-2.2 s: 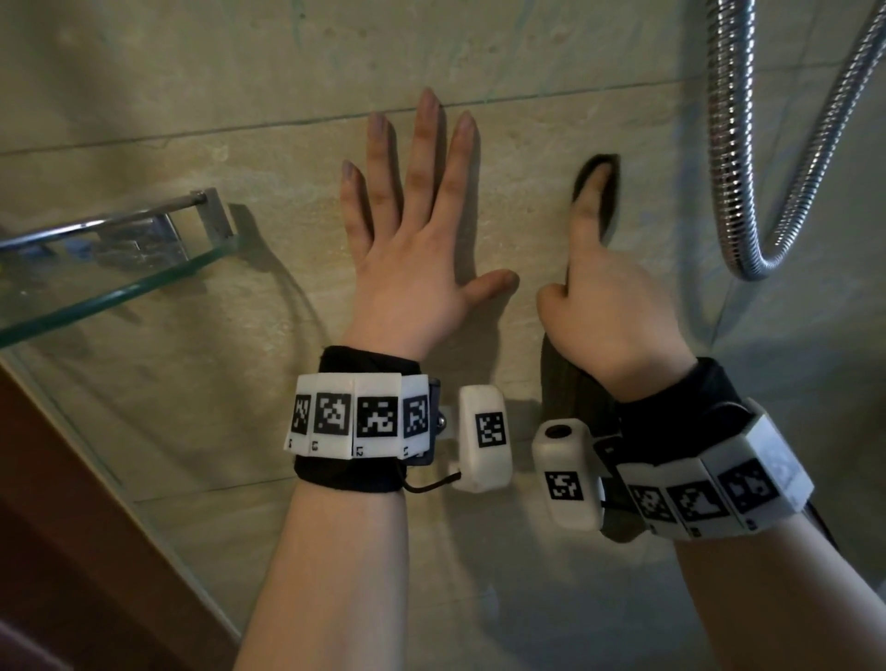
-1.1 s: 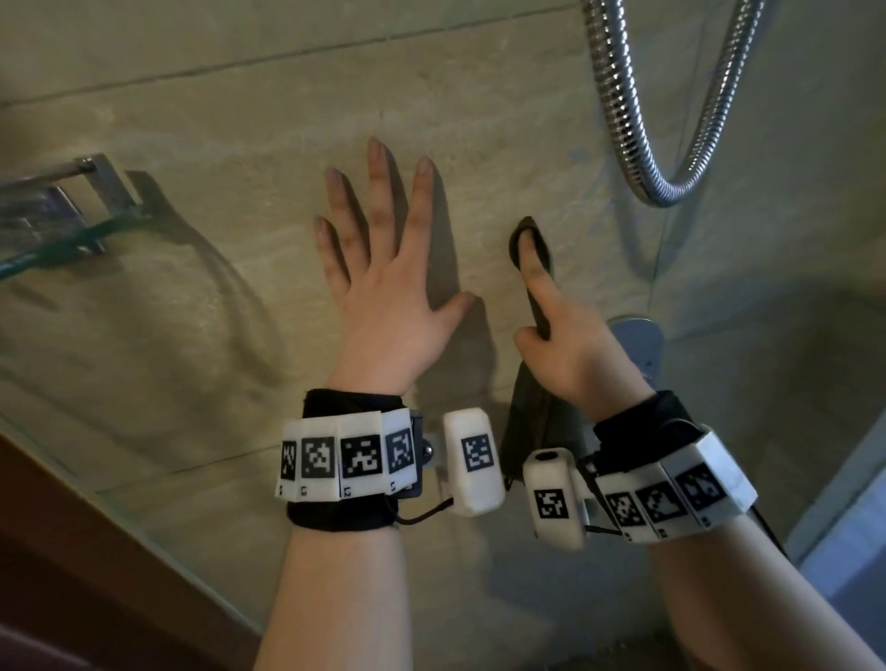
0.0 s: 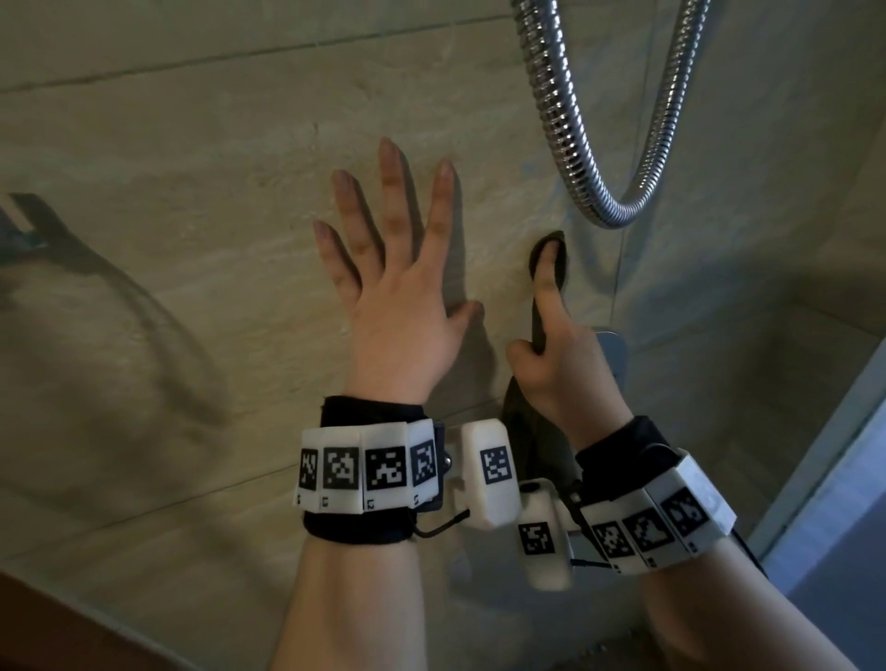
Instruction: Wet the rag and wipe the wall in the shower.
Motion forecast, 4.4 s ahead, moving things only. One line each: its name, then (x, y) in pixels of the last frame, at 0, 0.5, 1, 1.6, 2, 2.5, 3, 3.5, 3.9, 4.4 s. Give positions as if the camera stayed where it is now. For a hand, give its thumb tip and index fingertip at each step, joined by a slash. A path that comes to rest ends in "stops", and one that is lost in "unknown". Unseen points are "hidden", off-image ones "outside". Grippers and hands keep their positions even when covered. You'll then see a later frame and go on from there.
dark green rag: (529, 411) (548, 410) (543, 408) (545, 396) (542, 392) (551, 388) (552, 377) (545, 373) (532, 364) (534, 358)
left hand: (481, 300)/(438, 160) (477, 304)/(436, 164) (478, 302)/(437, 163) (477, 302)/(435, 162) (477, 302)/(435, 162) (478, 301)/(437, 162) (468, 291)/(432, 165) (491, 232)/(410, 81) (484, 259)/(413, 89) (484, 262)/(416, 88)
right hand: (515, 340)/(554, 237) (528, 337)/(552, 228) (527, 335)/(544, 220) (519, 322)/(523, 212) (522, 315)/(533, 198) (531, 306)/(542, 192) (538, 295)/(545, 189) (531, 293)/(543, 192) (511, 285)/(500, 170) (515, 277)/(507, 155)

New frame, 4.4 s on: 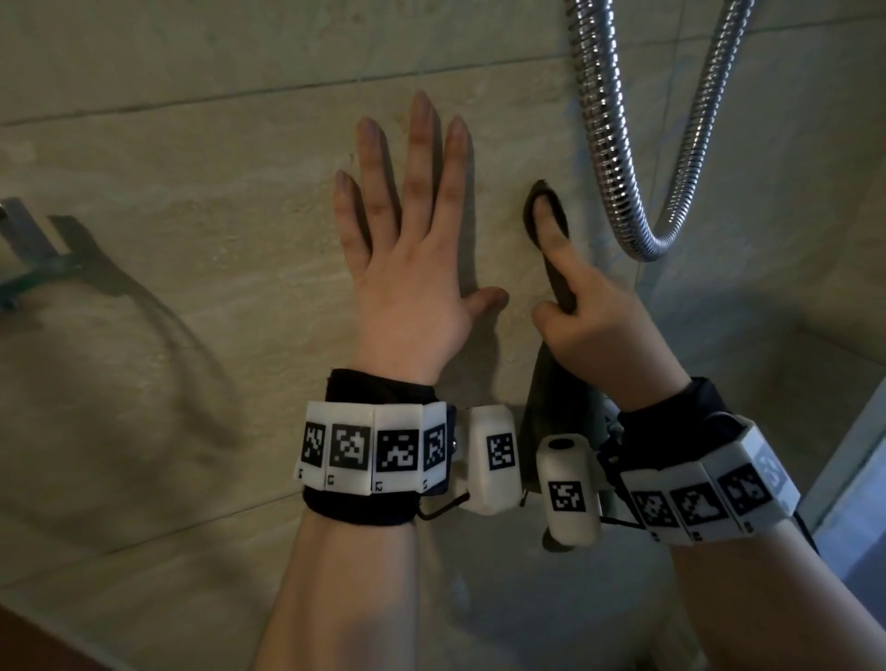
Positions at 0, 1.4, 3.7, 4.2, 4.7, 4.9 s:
dark green rag: (556, 385) (568, 366) (674, 337) (623, 358) (639, 347) (644, 348)
left hand: (505, 288)/(449, 122) (505, 291)/(450, 124) (519, 195)/(390, 114) unknown
right hand: (537, 303)/(533, 186) (556, 284)/(555, 235) (617, 270)/(607, 148) (576, 285)/(556, 259) (602, 260)/(565, 189) (562, 283)/(558, 161)

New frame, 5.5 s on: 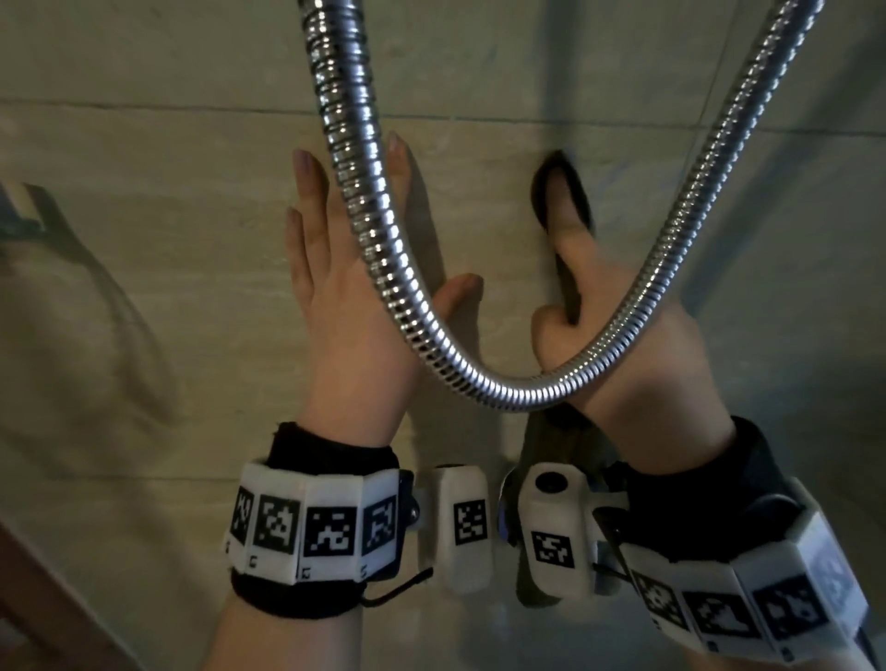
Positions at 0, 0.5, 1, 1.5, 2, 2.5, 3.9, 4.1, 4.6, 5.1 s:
dark green rag: (556, 429) (537, 436) (522, 394) (571, 383) (572, 385) (551, 441) (450, 553) (482, 565) (505, 564) (510, 562)
left hand: (471, 275)/(380, 148) (476, 287)/(383, 148) (478, 294)/(383, 151) (474, 299)/(385, 153) (486, 288)/(387, 149) (478, 273)/(390, 142) (422, 377)/(375, 305) (429, 383)/(383, 311) (450, 418)/(400, 323) (461, 417)/(400, 321)
right hand: (542, 308)/(553, 144) (515, 312)/(512, 158) (498, 293)/(510, 127) (565, 276)/(609, 106) (561, 275)/(592, 108) (515, 299)/(512, 148) (460, 463)/(462, 373) (487, 460)/(522, 378) (517, 474)/(550, 386) (521, 474)/(553, 378)

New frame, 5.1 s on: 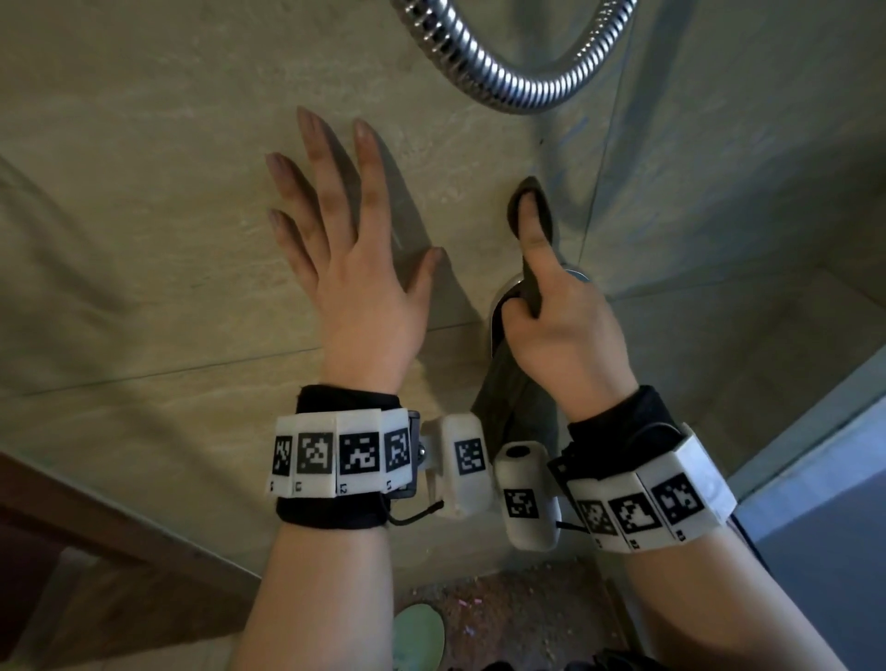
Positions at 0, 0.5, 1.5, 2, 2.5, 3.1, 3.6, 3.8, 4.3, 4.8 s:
dark green rag: (511, 376) (508, 413) (479, 387) (458, 399) (434, 454) (435, 399) (443, 409) (452, 403) stops
left hand: (440, 250)/(349, 139) (440, 255)/(349, 144) (421, 269)/(353, 149) (409, 275)/(357, 156) (402, 279)/(354, 162) (402, 279)/(357, 163) (402, 279)/(356, 164) (396, 285)/(344, 159) (395, 283)/(313, 138) (400, 276)/(326, 131)
right hand: (511, 297)/(534, 178) (495, 339)/(491, 235) (492, 313)/(572, 238) (460, 335)/(538, 252) (431, 389)/(483, 309) (437, 324)/(525, 253) (442, 338)/(505, 240) (466, 326)/(544, 239) (459, 327)/(490, 226) (459, 315)/(499, 203)

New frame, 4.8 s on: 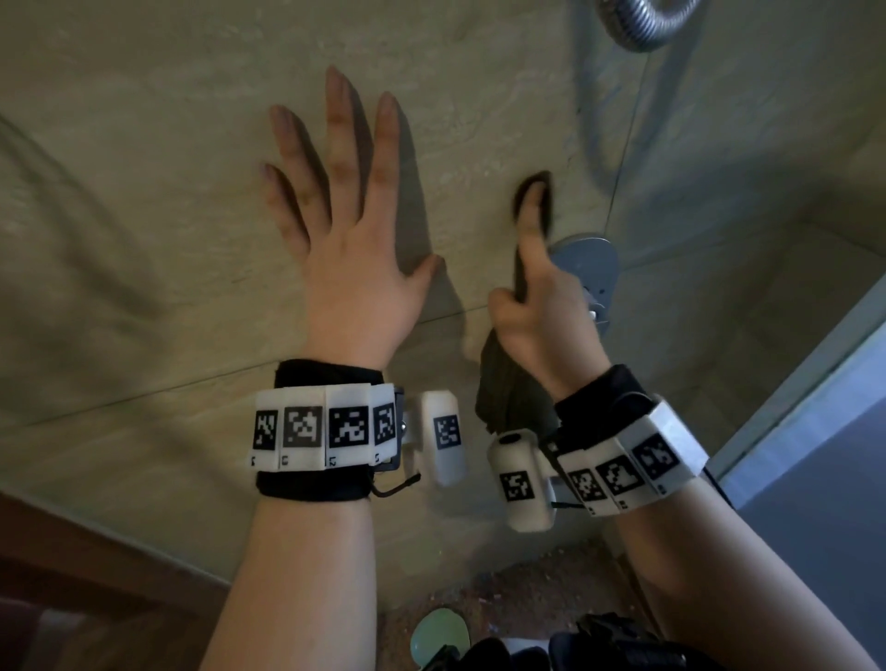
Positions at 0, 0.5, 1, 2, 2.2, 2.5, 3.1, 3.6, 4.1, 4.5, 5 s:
dark green rag: (508, 371) (507, 366) (522, 344) (528, 360) (547, 338) (538, 359) (536, 349) (544, 350) (544, 356) (562, 334) (572, 335)
left hand: (441, 255)/(373, 109) (472, 236)/(413, 79) (480, 238)/(416, 79) (480, 239)/(413, 81) (479, 239)/(412, 83) (480, 238)/(413, 81) (481, 232)/(421, 81) (525, 204)/(441, 43) (523, 211)/(440, 44) (522, 213)/(438, 50) (518, 215)/(440, 51)
right hand: (501, 289)/(537, 174) (502, 286)/(552, 175) (522, 264)/(555, 148) (521, 287)/(585, 181) (557, 260)/(633, 160) (535, 285)/(600, 185) (534, 272)/(608, 176) (534, 273)/(599, 163) (531, 278)/(586, 166) (557, 256)/(618, 134) (569, 256)/(623, 133)

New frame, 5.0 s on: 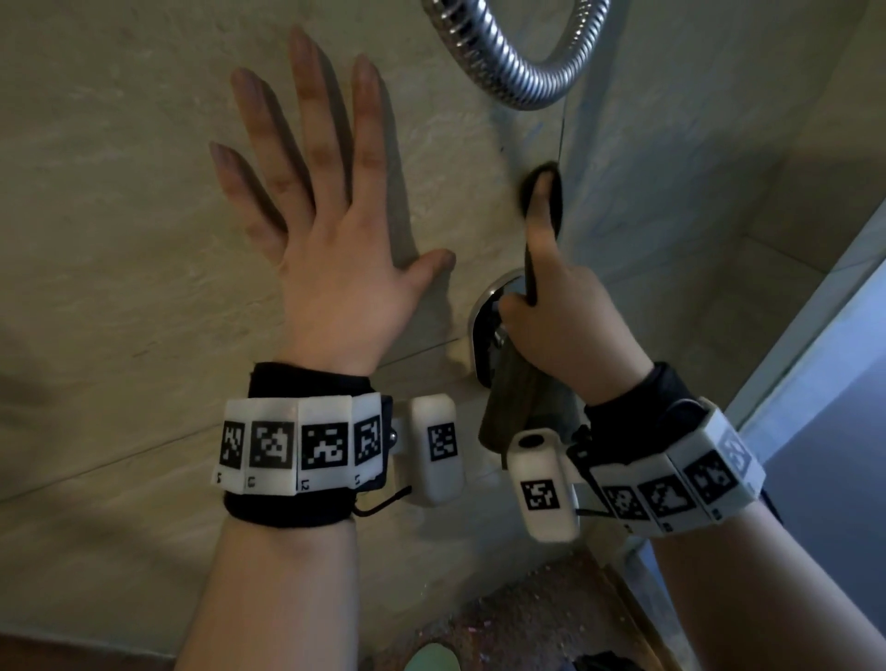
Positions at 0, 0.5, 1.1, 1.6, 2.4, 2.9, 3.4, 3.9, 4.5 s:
dark green rag: (521, 376) (507, 394) (487, 381) (494, 381) (494, 372) (505, 361) (515, 339) (514, 323) (509, 336)
right hand: (510, 294)/(551, 168) (486, 315)/(487, 190) (464, 300)/(483, 167) (475, 303)/(475, 172) (474, 291)/(501, 155) (487, 274)/(522, 141) (510, 249)/(564, 107) (503, 236)/(565, 105) (497, 247)/(567, 123)

